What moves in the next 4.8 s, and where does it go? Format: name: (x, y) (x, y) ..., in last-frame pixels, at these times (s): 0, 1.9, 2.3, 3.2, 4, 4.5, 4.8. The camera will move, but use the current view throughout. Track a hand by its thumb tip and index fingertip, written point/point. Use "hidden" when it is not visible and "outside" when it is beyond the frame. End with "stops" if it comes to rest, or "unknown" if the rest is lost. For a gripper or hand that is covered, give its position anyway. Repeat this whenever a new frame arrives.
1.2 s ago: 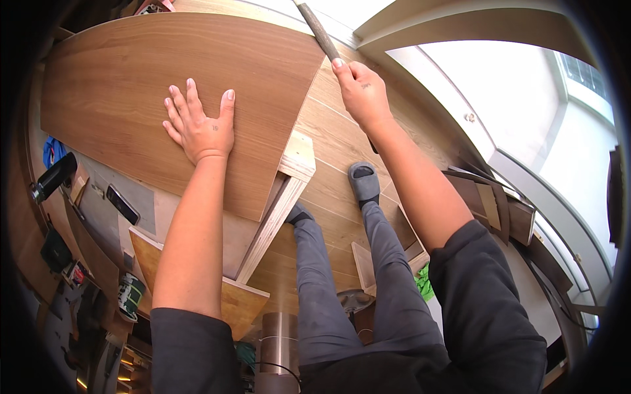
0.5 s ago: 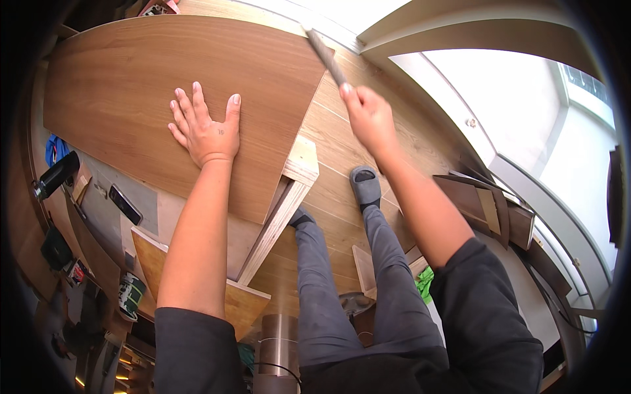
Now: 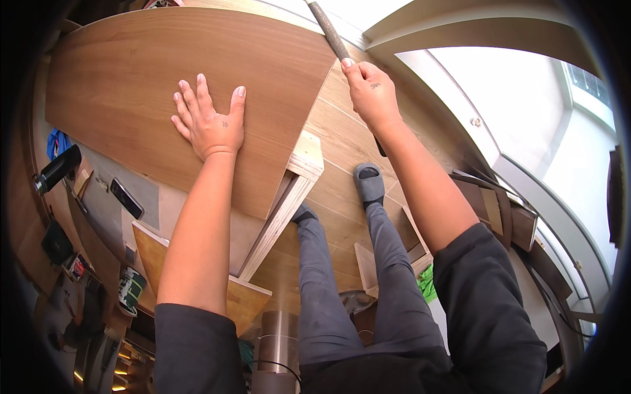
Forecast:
metal file with black handle: (346, 62) (324, 145) (325, 123) (360, 87) (317, 137) (326, 165) (321, 144)
right hand: (345, 64)/(351, 85) (325, 135)/(340, 153) (328, 121)/(339, 139) (356, 88)/(359, 102) (321, 147)/(331, 152) (326, 159)/(337, 164) (324, 148)/(337, 157)

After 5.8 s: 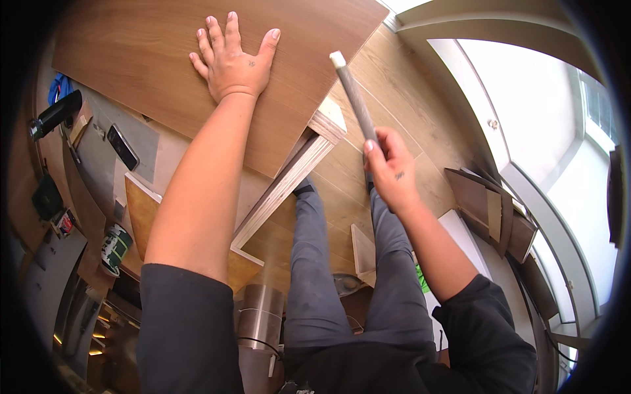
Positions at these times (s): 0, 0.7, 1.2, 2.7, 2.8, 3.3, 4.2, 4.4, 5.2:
metal file with black handle: (368, 133) (323, 175) (322, 189) (308, 183) (313, 189) (305, 172) (314, 184) (320, 163) (329, 144)
large brown wood-grain panel: (204, 59) (191, 72) hidden hidden hidden hidden hidden (190, 73) hidden
right hand: (368, 141)/(369, 134) (329, 188)/(330, 173) (325, 197)/(332, 207) (314, 189)/(326, 202) (316, 191)/(328, 204) (309, 182)/(320, 196) (319, 187)/(327, 202) (322, 175)/(327, 191) (330, 155)/(330, 174)

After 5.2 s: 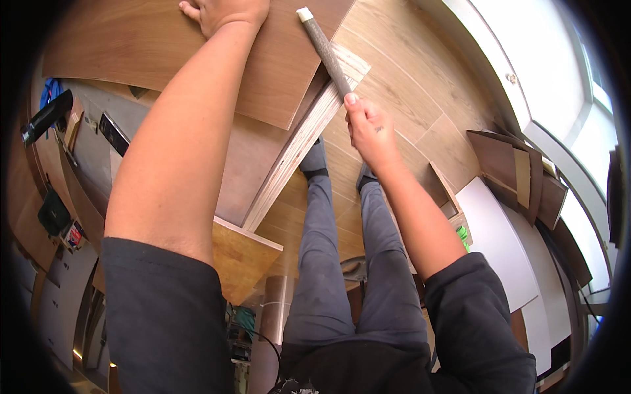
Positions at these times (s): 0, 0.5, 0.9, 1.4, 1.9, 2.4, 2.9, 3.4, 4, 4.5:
metal file with black handle: (346, 94) (350, 97) (357, 113) (336, 93) (332, 104) (342, 107) (380, 39) outside (311, 175) (287, 167)
large brown wood-grain panel: hidden hidden (188, 29) (185, 31) (182, 34) hidden hidden hidden hidden (194, 8)
right hand: (350, 105)/(351, 130) (352, 102)/(353, 130) (364, 143)/(361, 115) (355, 134)/(342, 98) (353, 143)/(340, 111) (361, 133)/(352, 103) (385, 79)/(380, 46) (410, 15)/outside (335, 180)/(330, 171) (300, 177)/(296, 169)

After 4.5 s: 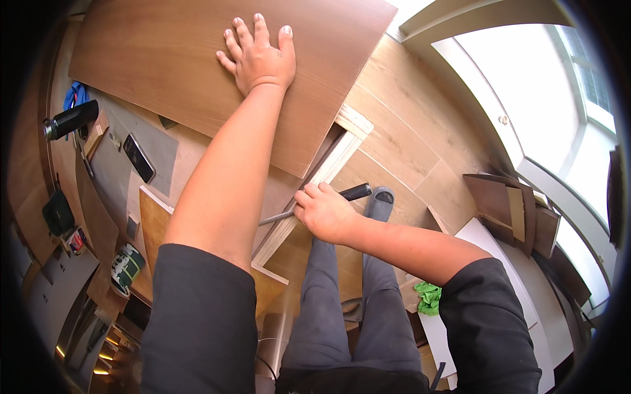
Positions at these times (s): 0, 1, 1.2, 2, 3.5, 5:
metal file with black handle: (301, 210) (302, 189) (302, 189) (302, 189) (302, 189) (289, 214)
right hand: (309, 219)/(306, 212) (333, 92)/(369, 79) (348, 40)/(378, 44) (338, 83)/(338, 52) (344, 71)/(373, 53) (326, 217)/(331, 207)

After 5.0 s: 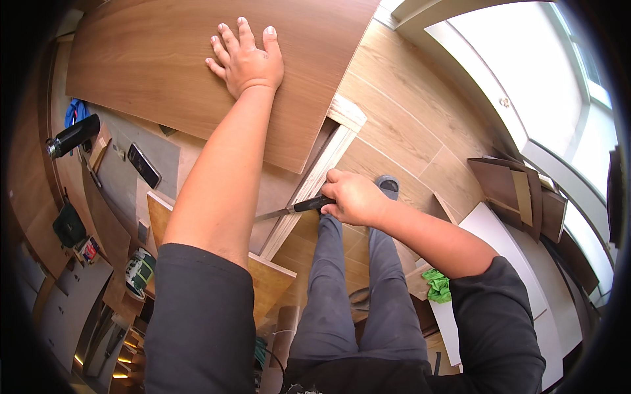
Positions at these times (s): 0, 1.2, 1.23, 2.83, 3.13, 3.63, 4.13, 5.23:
metal file with black handle: (288, 210) (279, 222) stops
large brown wood-grain panel: hidden (227, 55) (231, 52) (219, 53) (239, 65) (248, 67) (250, 69) (241, 65)
right hand: (328, 210)/(332, 199) (366, 183)/(365, 174) (367, 192)/(367, 179) (342, 18)/(339, 24) (374, 24)/(369, 27) (412, 42)/(405, 46) (407, 62)/(430, 60) (369, 164)/(397, 143)

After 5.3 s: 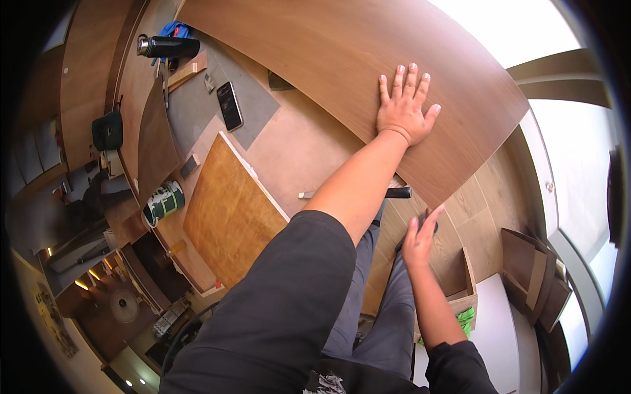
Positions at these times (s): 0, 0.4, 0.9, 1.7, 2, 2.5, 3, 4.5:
large brown wood-grain panel: (367, 67) (389, 72) stops
dark sandpaper sheet: (279, 81) (279, 81) (288, 76) (288, 94) stops
small folded sandpaper piece: (210, 83) (210, 83) (210, 83) (210, 83) (210, 83) (210, 83) (205, 79) (458, 242)
left hand: (437, 106)/(425, 73) (377, 81)/(359, 60) (289, 82)/(273, 78) (266, 116)/(270, 127) (243, 101)/(239, 101) (221, 78)/(209, 82) (211, 82)/(203, 84) (442, 238)/(437, 231)
right hand: (414, 219)/(436, 205) (420, 264)/(428, 248) (419, 273)/(426, 263) (359, 204)/(362, 185) (320, 143)/(323, 123) (322, 150)/(325, 128) (322, 150)/(324, 127) (463, 244)/(448, 223)

